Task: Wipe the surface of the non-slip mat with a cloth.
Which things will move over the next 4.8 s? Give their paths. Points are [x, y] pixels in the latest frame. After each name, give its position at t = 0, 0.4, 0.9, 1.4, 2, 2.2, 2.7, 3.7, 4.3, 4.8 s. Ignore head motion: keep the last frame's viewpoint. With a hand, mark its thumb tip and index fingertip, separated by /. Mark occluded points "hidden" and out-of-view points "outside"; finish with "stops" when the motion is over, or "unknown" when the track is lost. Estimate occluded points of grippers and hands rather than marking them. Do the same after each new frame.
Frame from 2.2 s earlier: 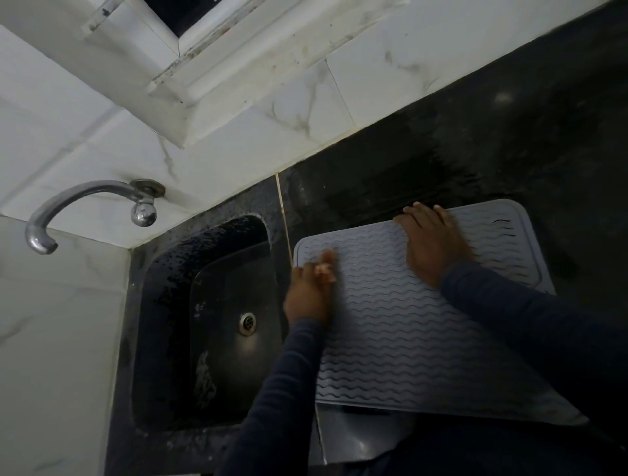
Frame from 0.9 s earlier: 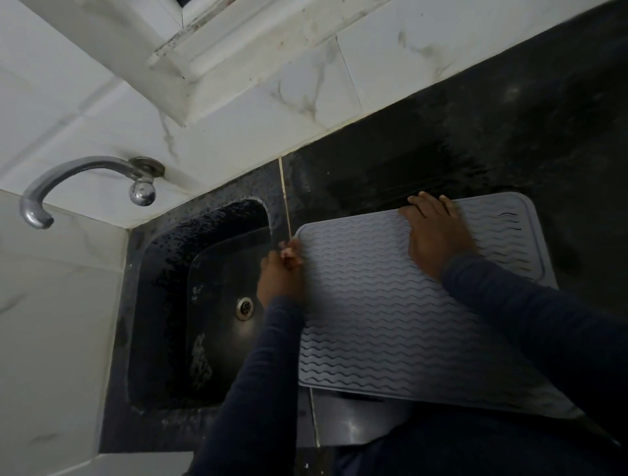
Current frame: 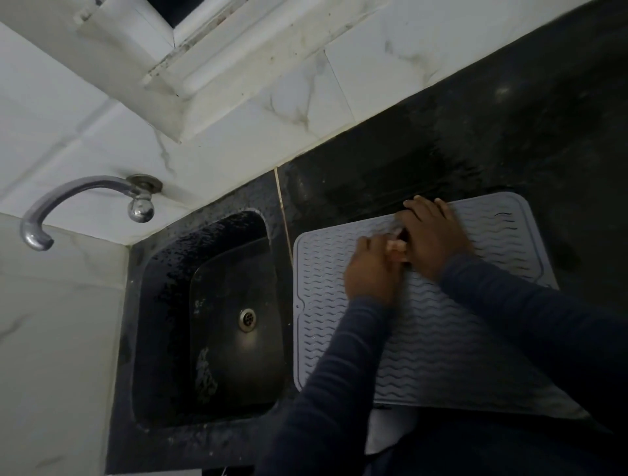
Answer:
red checkered cloth: [395, 246] [300, 253] [310, 250] [358, 240] [365, 227] [301, 234] [386, 210] [396, 232] [386, 244] [326, 256]
left hand: [396, 251]/[384, 244] [304, 257]/[294, 261] [312, 254]/[304, 254] [363, 243]/[352, 240] [367, 228]/[356, 231] [303, 238]/[296, 237] [389, 212]/[377, 213] [399, 235]/[390, 228] [396, 247]/[381, 243] [334, 256]/[322, 257]
right hand: [402, 234]/[399, 214] [411, 232]/[400, 207] [418, 231]/[409, 188] [422, 230]/[415, 184] [421, 228]/[414, 187] [420, 228]/[413, 185] [416, 230]/[415, 185] [414, 229]/[413, 184] [417, 230]/[410, 187] [409, 221]/[404, 193]

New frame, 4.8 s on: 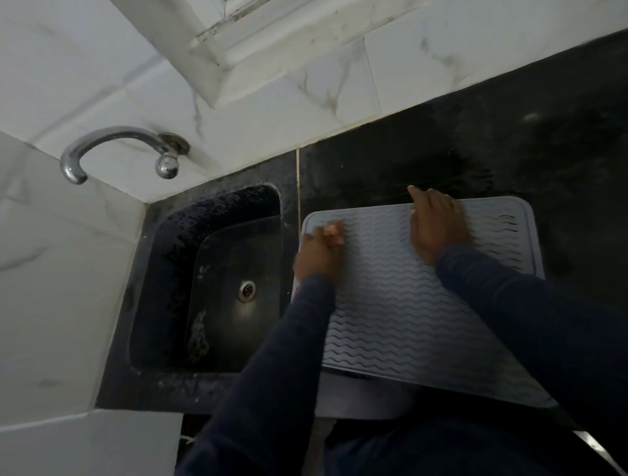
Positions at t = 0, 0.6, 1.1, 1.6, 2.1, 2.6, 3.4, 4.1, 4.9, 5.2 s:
red checkered cloth: [333, 234] [301, 235] [299, 249] [300, 228] [308, 205] [280, 259] [297, 272] [282, 325] [395, 335] [362, 294]
left hand: [340, 233]/[329, 234] [304, 239]/[296, 240] [305, 258]/[296, 254] [306, 235]/[295, 232] [310, 211]/[301, 208] [291, 267]/[285, 266] [305, 278]/[294, 276] [292, 334]/[277, 333] [404, 349]/[385, 332] [364, 294]/[354, 290]
right hand: [416, 211]/[416, 185] [420, 213]/[419, 188] [418, 215]/[419, 193] [417, 216]/[420, 194] [419, 217]/[420, 194] [418, 216]/[419, 195] [417, 217]/[419, 196] [420, 220]/[418, 198] [428, 220]/[417, 197] [475, 261]/[471, 233]

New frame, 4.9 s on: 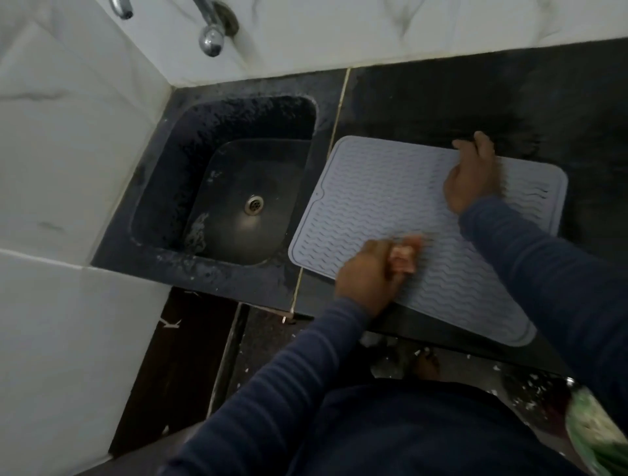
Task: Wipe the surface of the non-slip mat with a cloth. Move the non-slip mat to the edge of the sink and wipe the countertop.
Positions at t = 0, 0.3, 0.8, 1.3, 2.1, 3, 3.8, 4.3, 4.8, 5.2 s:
gray ribbed non-slip mat: [432, 226] [432, 226] [432, 226] [432, 226] [411, 227] [442, 95] [442, 119] [446, 117] [442, 121] [440, 117]
red checkered cloth: [402, 256] [379, 218] [397, 200] [541, 203] [583, 242] stops
left hand: [406, 271]/[391, 255] [381, 219]/[370, 215] [382, 161]/[423, 193] [350, 195]/[345, 177] [324, 183]/[319, 188] [329, 67]/[330, 82] [346, 145]/[343, 146] [346, 133]/[346, 138] [347, 152]/[338, 152] [409, 122]/[396, 99]
right hand: [464, 167]/[460, 143] [497, 214]/[502, 188] [399, 189]/[414, 163] [538, 208]/[553, 203] [528, 232]/[550, 219] [589, 21]/[606, 10] [566, 132]/[569, 150] [579, 95]/[580, 109] [564, 126]/[572, 141] [423, 93]/[444, 69]

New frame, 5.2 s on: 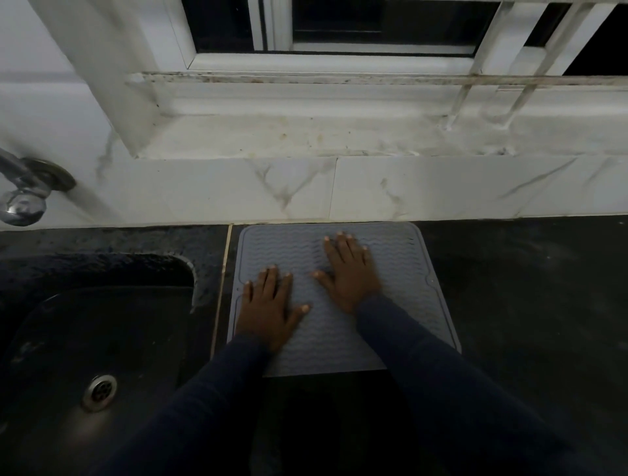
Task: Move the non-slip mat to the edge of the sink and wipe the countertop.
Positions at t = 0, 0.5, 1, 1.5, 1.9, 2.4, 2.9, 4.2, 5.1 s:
red checkered cloth: [501, 469] [501, 469] [501, 469] [496, 453] [480, 440] outside outside outside outside
left hand: [306, 304]/[287, 270] [313, 285]/[302, 251] [293, 276]/[280, 260] [352, 411]/[342, 385] outside/[437, 462] outside outside outside outside
right hand: [315, 272]/[329, 240] [314, 258]/[327, 230] [361, 286]/[375, 263] [510, 444]/[509, 426] [481, 446]/[501, 432] outside outside outside outside/[9, 233]

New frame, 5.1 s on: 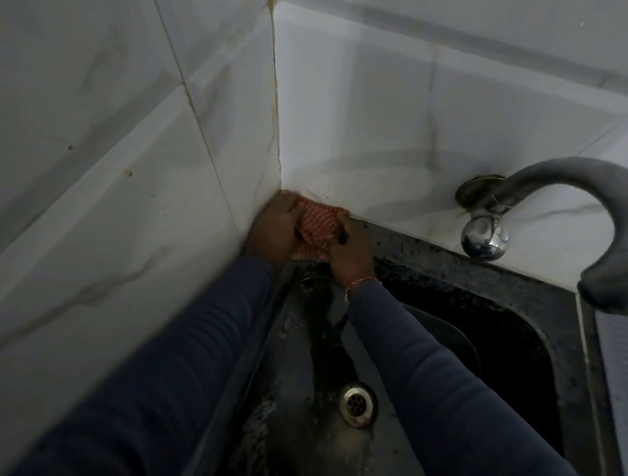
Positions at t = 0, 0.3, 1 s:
left hand: [304, 227]/[301, 217] [311, 241]/[309, 214] [315, 256]/[307, 231]
right hand: [332, 239]/[337, 215] [330, 232]/[329, 215] [342, 229]/[334, 214]

